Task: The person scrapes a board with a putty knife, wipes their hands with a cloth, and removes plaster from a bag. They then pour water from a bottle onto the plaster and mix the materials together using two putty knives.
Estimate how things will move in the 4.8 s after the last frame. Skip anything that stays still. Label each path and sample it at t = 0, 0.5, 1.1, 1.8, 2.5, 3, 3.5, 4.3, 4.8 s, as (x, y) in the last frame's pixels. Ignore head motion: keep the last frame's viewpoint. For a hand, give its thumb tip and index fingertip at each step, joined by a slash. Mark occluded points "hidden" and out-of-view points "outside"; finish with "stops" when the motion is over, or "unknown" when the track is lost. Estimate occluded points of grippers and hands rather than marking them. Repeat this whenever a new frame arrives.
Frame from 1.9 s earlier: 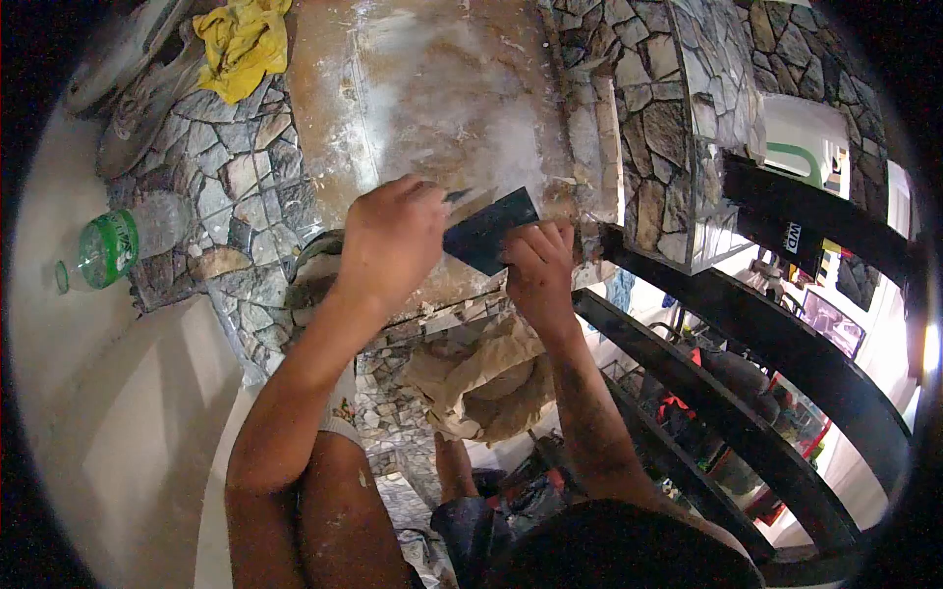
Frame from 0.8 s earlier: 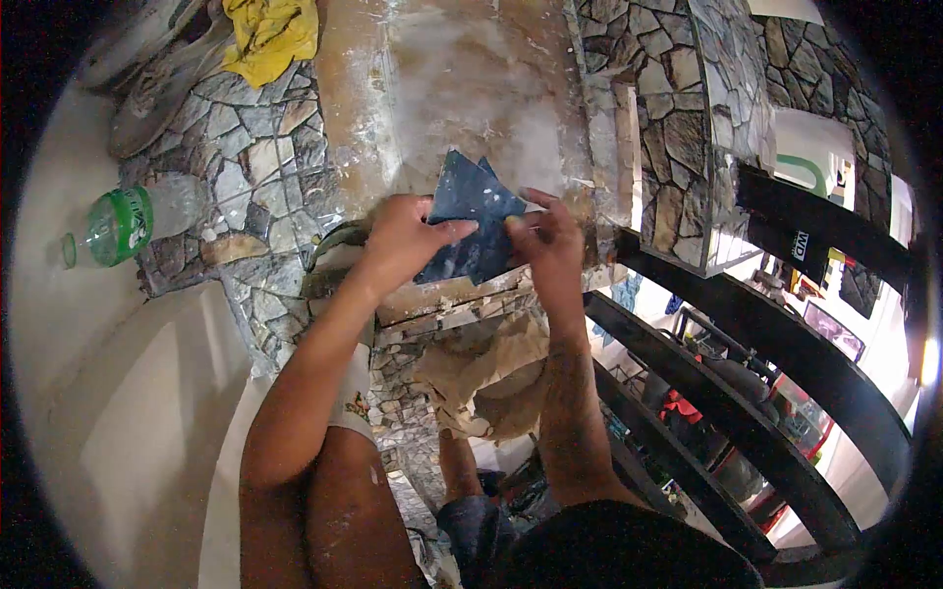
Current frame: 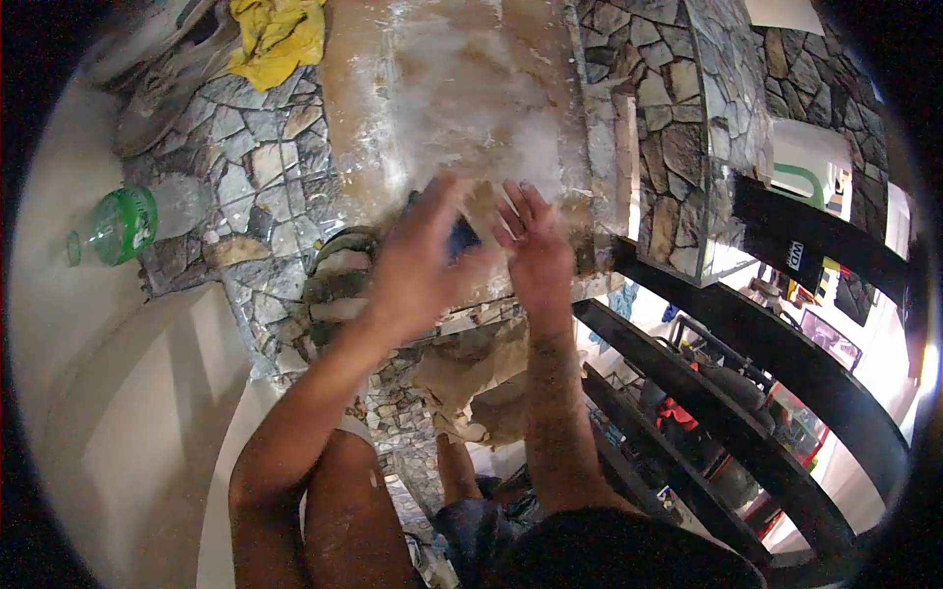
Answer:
blue steel putty knife: (458, 233) (458, 233) (458, 233) (458, 233) (458, 233) (458, 233) (407, 242) (395, 233) (321, 222)
left hand: (494, 252)/(467, 177) (405, 184)/(430, 167) (305, 172)/(389, 162) (324, 198)/(327, 191) (342, 246)/(339, 233) (333, 237)/(337, 234) (373, 238)/(346, 235) (359, 218)/(361, 225) (333, 235)/(320, 222)
right hand: (546, 214)/(522, 191) (394, 258)/(398, 234) (354, 339)/(348, 281) (447, 273)/(356, 278) (393, 288)/(380, 219) (360, 301)/(385, 211) (459, 237)/(466, 239) (450, 258)/(449, 257) (432, 243)/(475, 217)

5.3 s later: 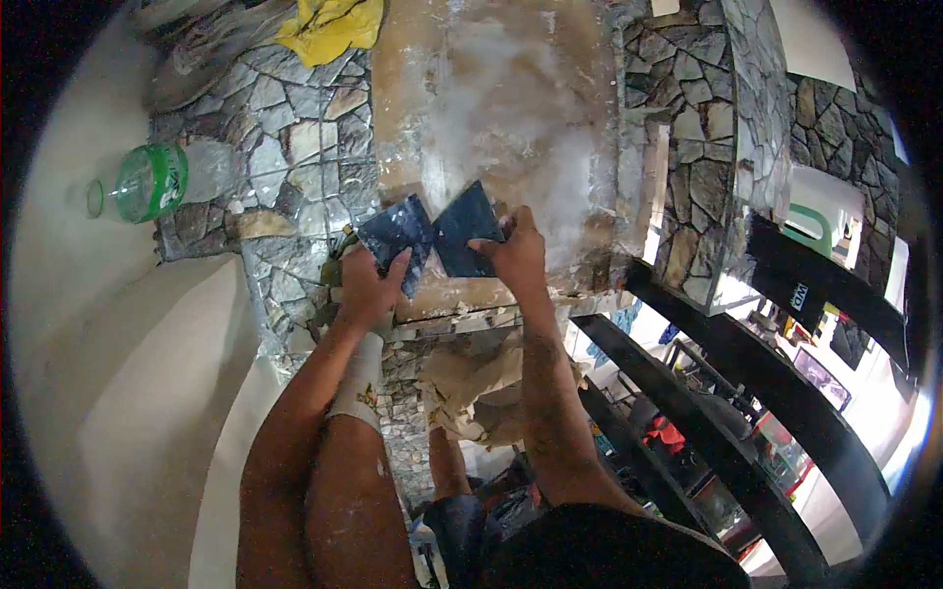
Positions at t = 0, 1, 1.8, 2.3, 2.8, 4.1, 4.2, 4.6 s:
blue steel putty knife: (398, 237) (401, 231) (450, 242) (451, 356) (436, 365) (442, 357) (449, 352) (438, 360)
blue steel putty knife: (467, 233) (540, 101) (469, 258) (505, 248) (471, 263) (561, 138) (606, 136) (556, 172)
left hand: (405, 252)/(398, 244) (407, 250)/(392, 242) (446, 276)/(429, 236) (438, 362)/(444, 325) (429, 372)/(434, 345) (430, 366)/(438, 352) (435, 364)/(437, 345) (424, 367)/(424, 348)
right hand: (475, 241)/(508, 215) (544, 109)/(570, 85) (447, 291)/(449, 253) (517, 271)/(504, 239) (470, 288)/(444, 262) (556, 157)/(582, 135) (586, 151)/(615, 138) (534, 194)/(569, 172)

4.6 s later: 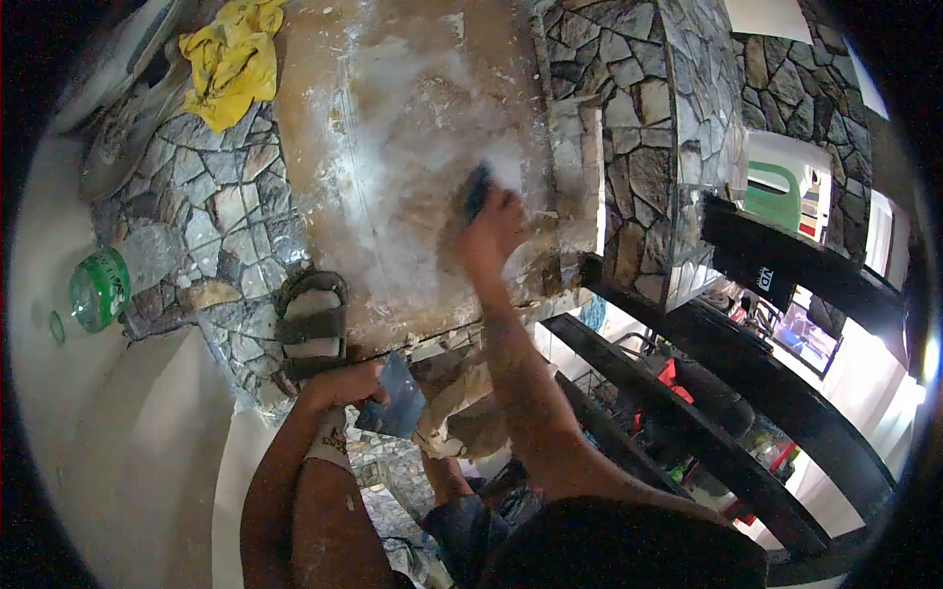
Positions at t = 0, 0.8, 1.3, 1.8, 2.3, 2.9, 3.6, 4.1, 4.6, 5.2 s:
blue steel putty knife: (392, 399) (391, 401) (393, 404) (393, 405) (390, 405) (391, 404) (389, 405) (389, 402) (393, 400) (404, 376)
blue steel putty knife: (477, 193) (372, 116) (409, 135) (506, 100) (428, 37) (394, 107) (513, 100) (466, 172) (418, 231) (437, 248)
left hand: (385, 402)/(384, 382) (383, 402)/(380, 389) (389, 401)/(388, 394) (382, 402)/(384, 387) (385, 403)/(382, 393) (385, 405)/(382, 392) (388, 401)/(389, 387) (388, 399)/(383, 388) (390, 399)/(390, 382) (404, 393)/(411, 374)
right hand: (463, 215)/(496, 185) (351, 124)/(364, 95) (411, 168)/(439, 123) (484, 117)/(532, 100) (406, 36)/(442, 18) (401, 129)/(414, 89) (487, 121)/(528, 98) (468, 196)/(488, 161) (439, 245)/(432, 203) (463, 247)/(473, 226)

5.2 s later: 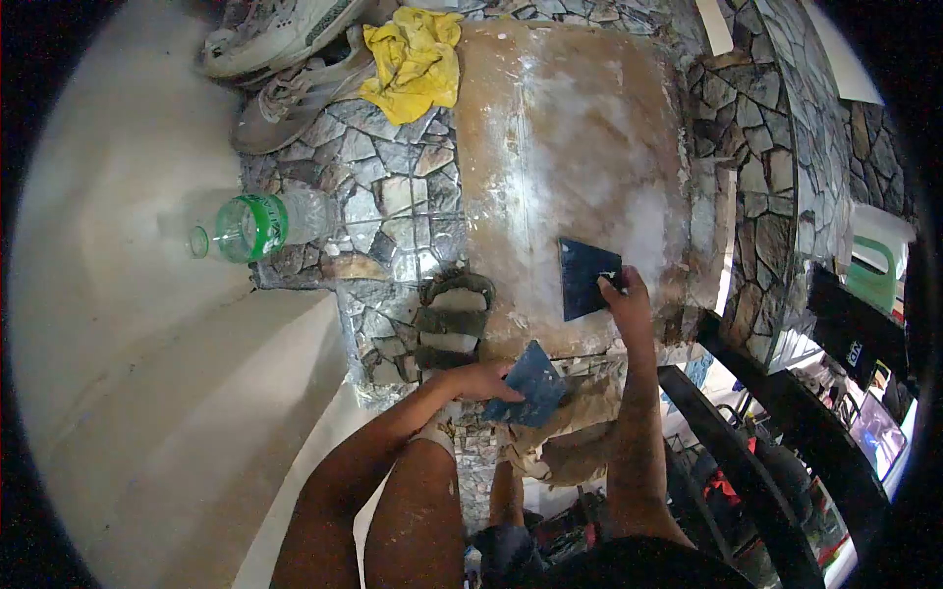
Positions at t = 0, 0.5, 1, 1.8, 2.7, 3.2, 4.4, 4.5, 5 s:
blue steel putty knife: (528, 387) (533, 385) (463, 346) (422, 351) (359, 256) (397, 295) (361, 289) stops
yellow cloth: (411, 63) (402, 67) (481, 263) (456, 295) (453, 290) (465, 267) (456, 224) (436, 211) (442, 223)
left hand: (525, 402)/(532, 388) (505, 405)/(513, 379) (453, 392)/(453, 364) (433, 394)/(430, 349) (378, 315)/(382, 282) (380, 314)/(370, 308) (424, 244)/(442, 218) (443, 230)/(442, 211) (448, 222)/(445, 211)
right hand: (607, 281)/(617, 264) (392, 76)/(410, 62) (551, 252)/(531, 238) (415, 279)/(424, 262) (401, 334)/(405, 292) (454, 238)/(435, 232) (438, 263)/(447, 254) (447, 223)/(454, 201) (503, 243)/(478, 235)

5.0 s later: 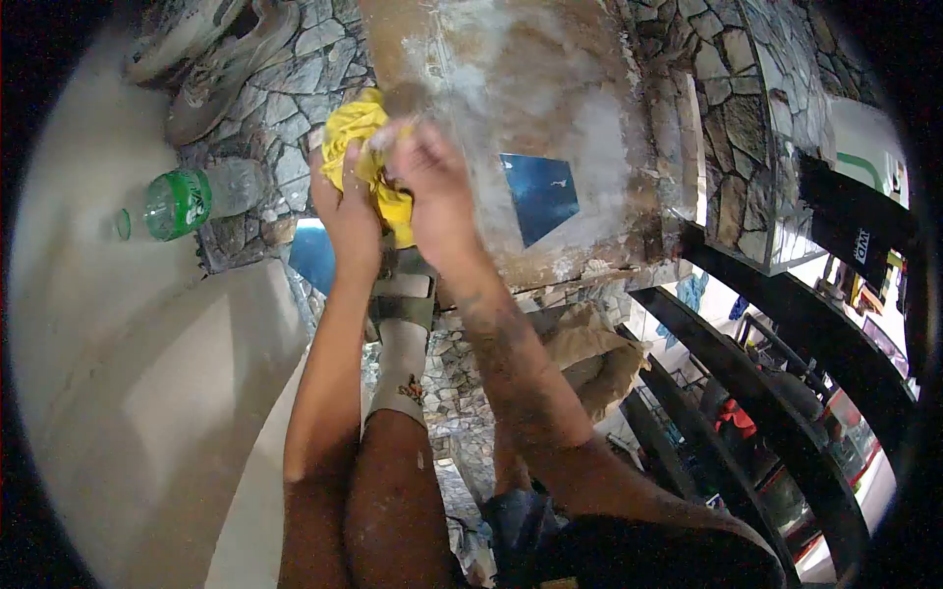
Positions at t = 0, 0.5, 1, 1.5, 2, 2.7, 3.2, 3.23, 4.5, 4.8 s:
yellow cloth: (362, 155) (359, 160) (370, 217) (381, 217) (367, 223) (320, 143) (311, 163) stops
left hand: (352, 140)/(355, 135) (293, 150)/(317, 134) (298, 193)/(323, 167) (317, 197)/(346, 180) (295, 198)/(326, 173) (326, 163)/(299, 134) (533, 351)/(535, 335) (534, 350)/(536, 334) (419, 114)/(417, 85) (423, 115)/(422, 91)
right hand: (404, 139)/(380, 141) (394, 205)/(387, 196) (398, 187)/(392, 180) (372, 244)/(364, 228) (519, 154)/(475, 153) (507, 348)/(475, 330) (575, 380)/(570, 385) (566, 378)/(562, 382) (543, 207)/(592, 203) (556, 211)/(580, 200)

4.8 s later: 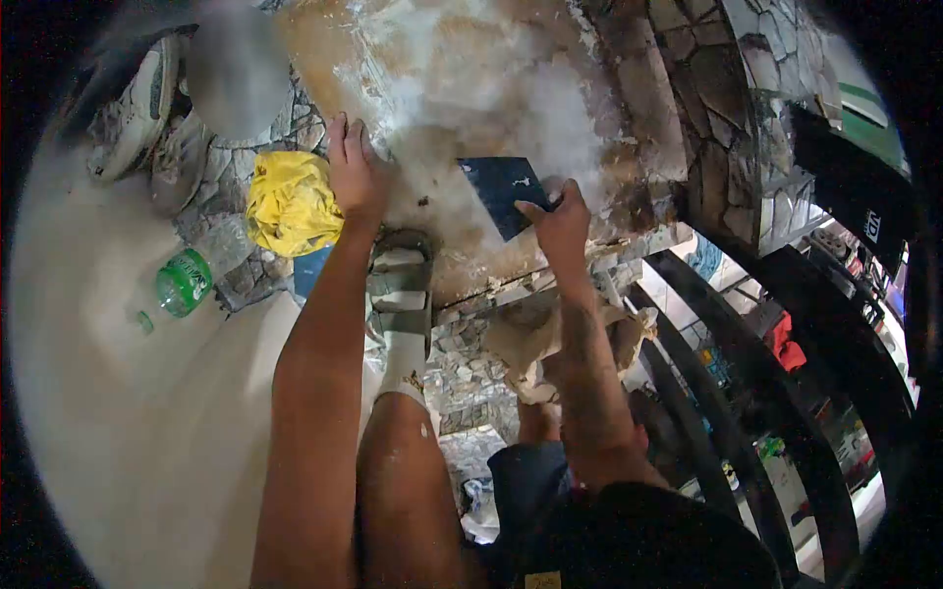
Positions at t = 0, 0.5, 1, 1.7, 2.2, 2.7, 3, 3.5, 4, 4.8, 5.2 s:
blue steel putty knife: (504, 191) (452, 139) (430, 145) (458, 148) (561, 88) (568, 94) (480, 140) (540, 189) (597, 180) (599, 190) (599, 190)
left hand: (368, 145)/(360, 123) (357, 172)/(355, 140) (331, 207)/(319, 181) (356, 149)/(349, 128) (363, 156)/(353, 135) (363, 154)/(356, 140) (364, 150)/(353, 129) (475, 29)/(462, 11) (607, 183)/(621, 164) (589, 334)/(630, 326) (592, 329)/(633, 334)
right hand: (519, 209)/(546, 190) (474, 176)/(451, 137) (449, 158)/(416, 137) (441, 175)/(426, 130) (509, 94)/(525, 64) (532, 106)/(540, 75) (437, 159)/(435, 133) (508, 200)/(510, 167) (530, 206)/(545, 180) (565, 328)/(564, 331) (593, 345)/(604, 349)

